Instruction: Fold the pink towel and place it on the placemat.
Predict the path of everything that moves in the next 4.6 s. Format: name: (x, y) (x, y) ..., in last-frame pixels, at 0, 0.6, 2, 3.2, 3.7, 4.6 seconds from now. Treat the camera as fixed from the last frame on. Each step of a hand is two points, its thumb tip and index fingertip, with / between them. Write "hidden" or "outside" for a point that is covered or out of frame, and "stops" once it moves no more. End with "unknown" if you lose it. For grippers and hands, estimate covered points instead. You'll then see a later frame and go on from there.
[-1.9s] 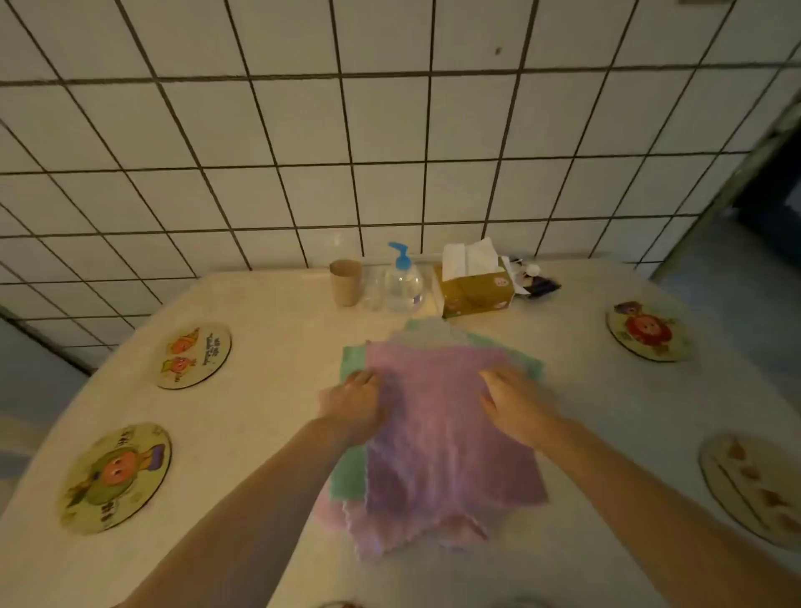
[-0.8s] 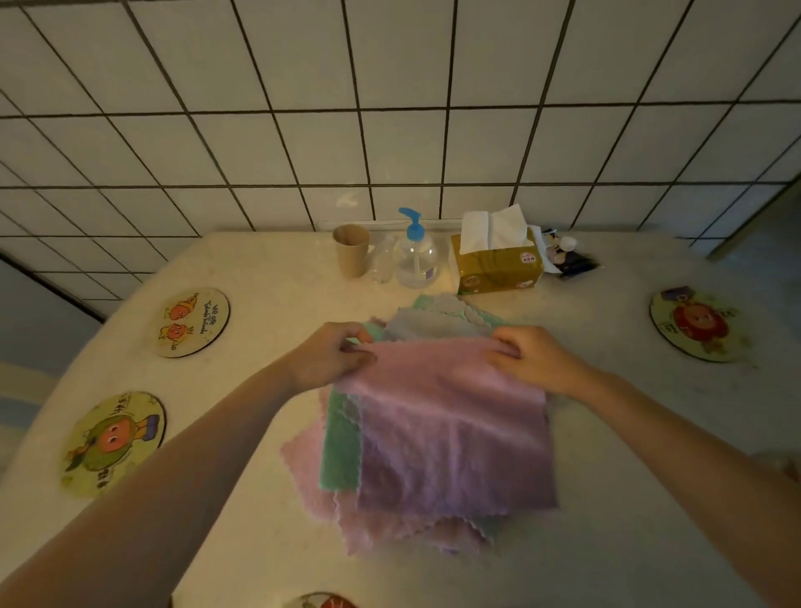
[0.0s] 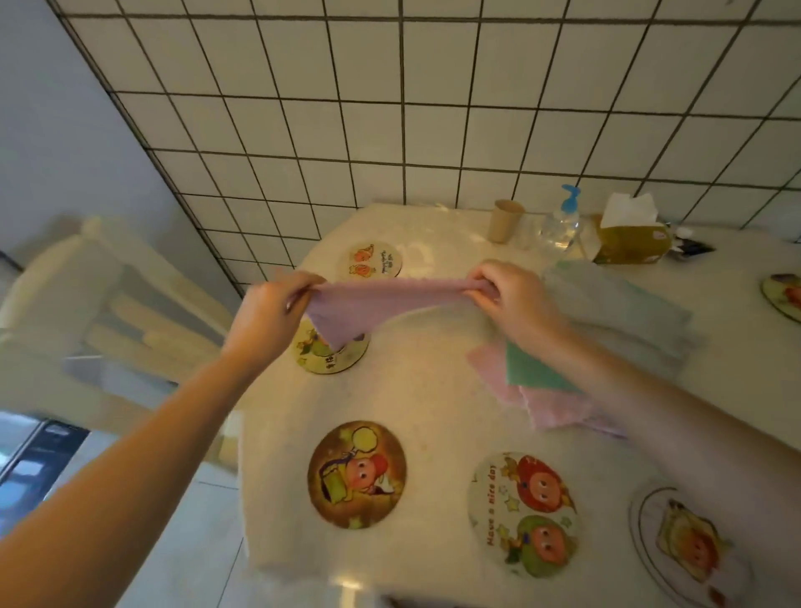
mauve-pink towel with grey back: (382, 305) (382, 456) (392, 396) (387, 407) (391, 434) (362, 453)
left hand: (305, 292)/(320, 282) (327, 525)/(337, 528) (327, 376)/(322, 387) (400, 477)/(394, 433) (417, 497)/(426, 470) (334, 461)/(341, 478)
right hand: (468, 291)/(470, 288) (475, 528)/(466, 523) (463, 373)/(467, 378) (482, 462)/(460, 451) (456, 455)/(438, 443) (401, 441)/(411, 459)

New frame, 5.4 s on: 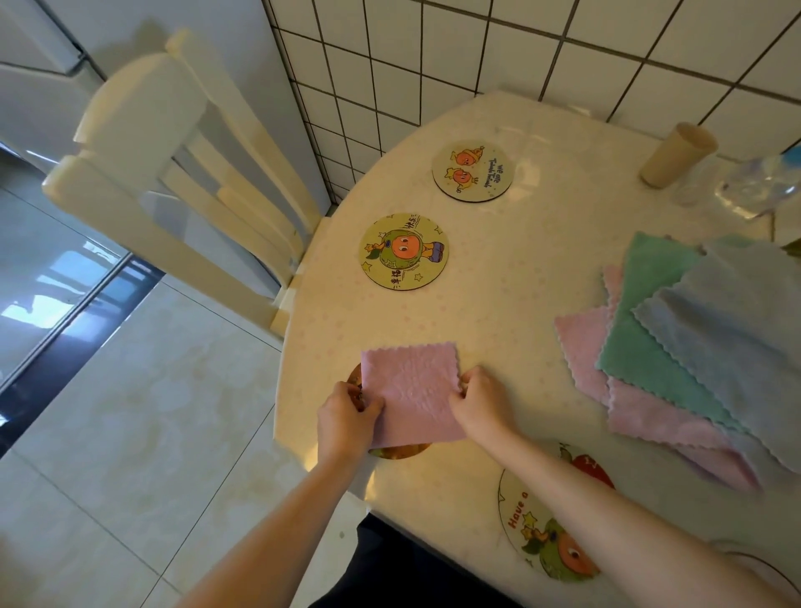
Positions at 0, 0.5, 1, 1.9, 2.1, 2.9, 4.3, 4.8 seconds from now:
mauve-pink towel with grey back: (412, 394) (413, 393) (428, 272) (471, 168) (470, 167) stops
mauve-pink towel with grey back: (736, 338) (736, 338) (736, 338) (736, 338) (736, 338) (736, 351) (624, 269) (472, 256)
left hand: (377, 393)/(363, 396) (398, 406)/(389, 395) (407, 268)/(418, 249) (447, 153)/(438, 141) (433, 152)/(424, 139) (613, 336)/(627, 319) (620, 195)/(636, 183) (373, 208)/(398, 195)
right hand: (452, 389)/(462, 388) (443, 393)/(455, 401) (453, 279)/(453, 286) (489, 190)/(495, 189) (499, 212)/(504, 212) (705, 404)/(713, 388) (791, 274)/(775, 251) (644, 260)/(608, 240)

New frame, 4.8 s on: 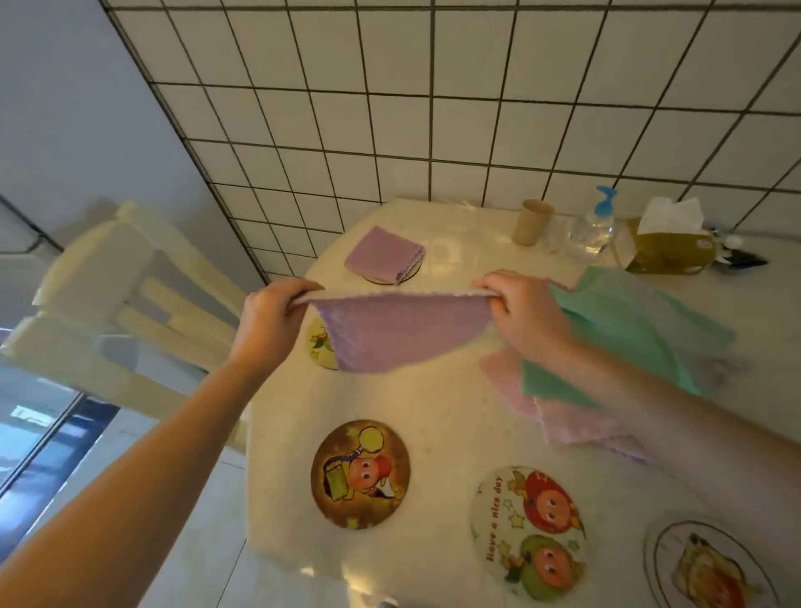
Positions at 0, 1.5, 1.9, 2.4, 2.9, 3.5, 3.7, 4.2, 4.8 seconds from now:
mauve-pink towel with grey back: (398, 326) (411, 456) (413, 453) (411, 449) (409, 450) (403, 492) (387, 493) (400, 543) (381, 497)
left hand: (300, 304)/(318, 291) (337, 415)/(339, 426) (317, 408)/(322, 411) (386, 530)/(392, 488) (354, 503)/(355, 486) (413, 543)/(427, 519) (380, 532)/(402, 507) (361, 585)/(392, 561) (346, 506)/(344, 528)
right hand: (495, 299)/(470, 290) (485, 422)/(493, 420) (492, 413)/(497, 418) (472, 534)/(445, 496) (499, 527)/(475, 502) (474, 516)/(450, 490) (445, 555)/(434, 481) (457, 542)/(430, 543) (409, 473)/(418, 479)

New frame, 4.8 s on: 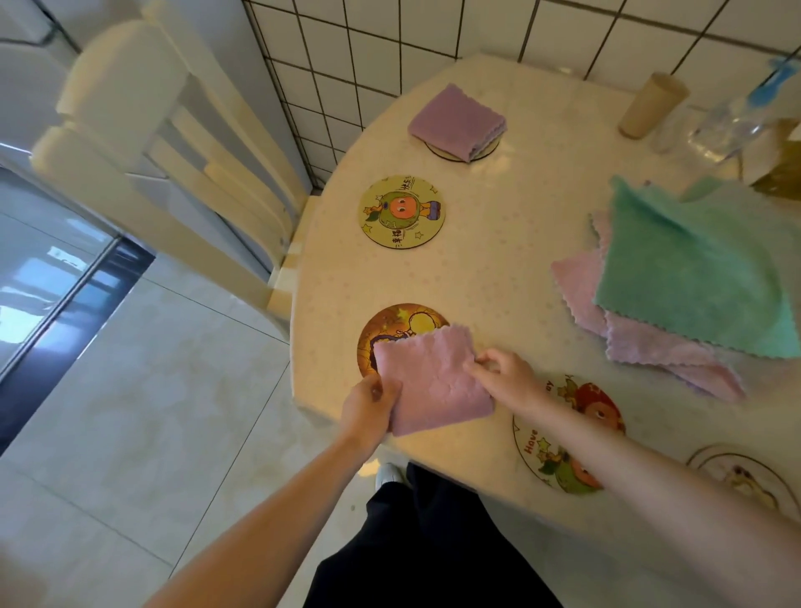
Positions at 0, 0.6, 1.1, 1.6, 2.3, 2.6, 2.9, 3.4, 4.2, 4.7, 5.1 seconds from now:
mauve-pink towel with grey back: (432, 379) (436, 381) (442, 372) (427, 230) (401, 198) (404, 199) (405, 203) (400, 207) stops
peach-pink towel with green back: (692, 273) (692, 273) (692, 273) (692, 273) (692, 273) (692, 273) (692, 273) (691, 279) (672, 238) (576, 175) (485, 345)
left hand: (396, 380)/(391, 399) (390, 389)/(383, 391) (417, 380)/(405, 390) (388, 236)/(394, 236) (374, 184)/(377, 182) (378, 195)/(381, 189) (381, 218)/(384, 203) (545, 289)/(551, 282) (630, 253)/(623, 248) (529, 132)/(546, 120) (404, 406)/(421, 386)
right hand: (464, 362)/(469, 368) (473, 362)/(484, 365) (452, 368)/(465, 369) (445, 240)/(446, 235) (414, 227)/(415, 219) (417, 225)/(416, 238) (453, 240)/(449, 248) (652, 321)/(645, 307) (766, 293)/(764, 278) (714, 171)/(703, 161) (564, 416)/(549, 401)

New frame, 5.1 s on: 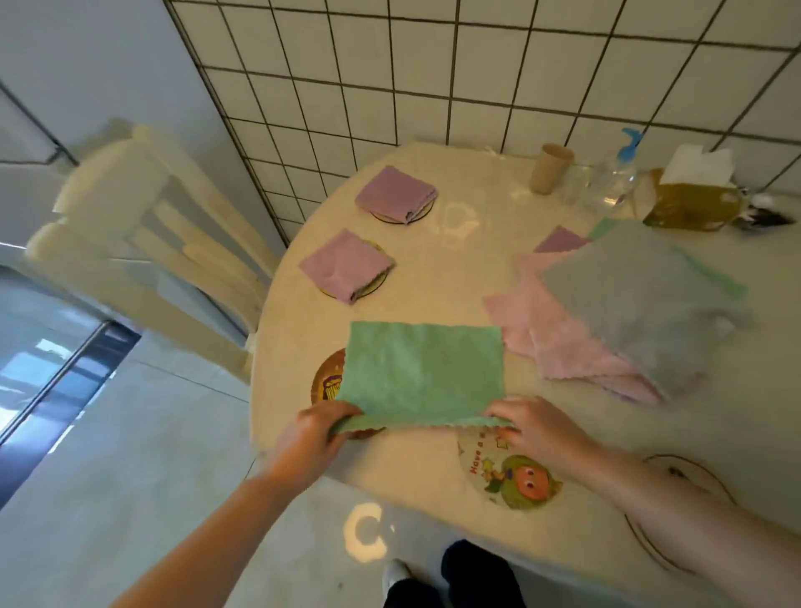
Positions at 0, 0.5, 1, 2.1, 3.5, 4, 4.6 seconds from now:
peach-pink towel with green back: (423, 374) (421, 421) (425, 411) (418, 387) (410, 402) (421, 435) (398, 415)
left hand: (344, 433)/(360, 413) (327, 412)/(325, 408) (344, 365)/(341, 377) (345, 341)/(339, 332) (469, 474)/(465, 433) (452, 499)/(459, 465) (360, 422)/(365, 428)
right hand: (490, 428)/(478, 417) (505, 428)/(509, 429) (507, 386)/(508, 393) (490, 369)/(502, 367) (462, 469)/(453, 472) (514, 468)/(464, 457) (428, 379)/(423, 384)

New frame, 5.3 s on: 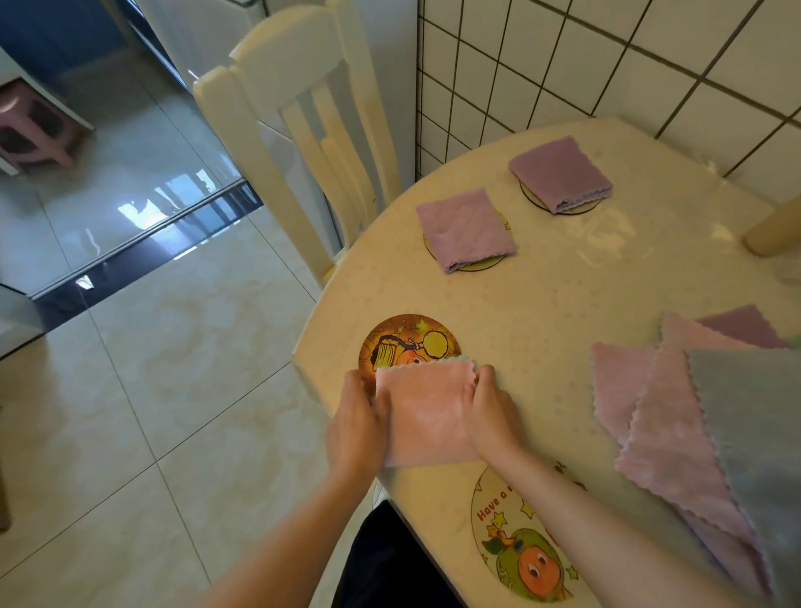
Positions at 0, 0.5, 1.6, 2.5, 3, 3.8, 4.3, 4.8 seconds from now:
peach-pink towel with green back: (427, 412) (430, 414) (412, 356) (400, 355) (409, 358) stops
pink towel with grey back: (757, 451) (757, 451) (757, 451) (757, 451) outside outside (574, 523) (558, 569)
left hand: (381, 389)/(371, 385) (400, 437)/(391, 391) (379, 347)/(373, 340) (467, 354)/(482, 320) (719, 504)/(748, 480) (750, 316)/(761, 297) (490, 599)/(469, 557) (420, 576)/(429, 568)
right hand: (473, 381)/(476, 381) (474, 386)/(487, 385) (452, 356)/(450, 352) (572, 402)/(570, 391) (752, 594)/(786, 576) outside outside outside

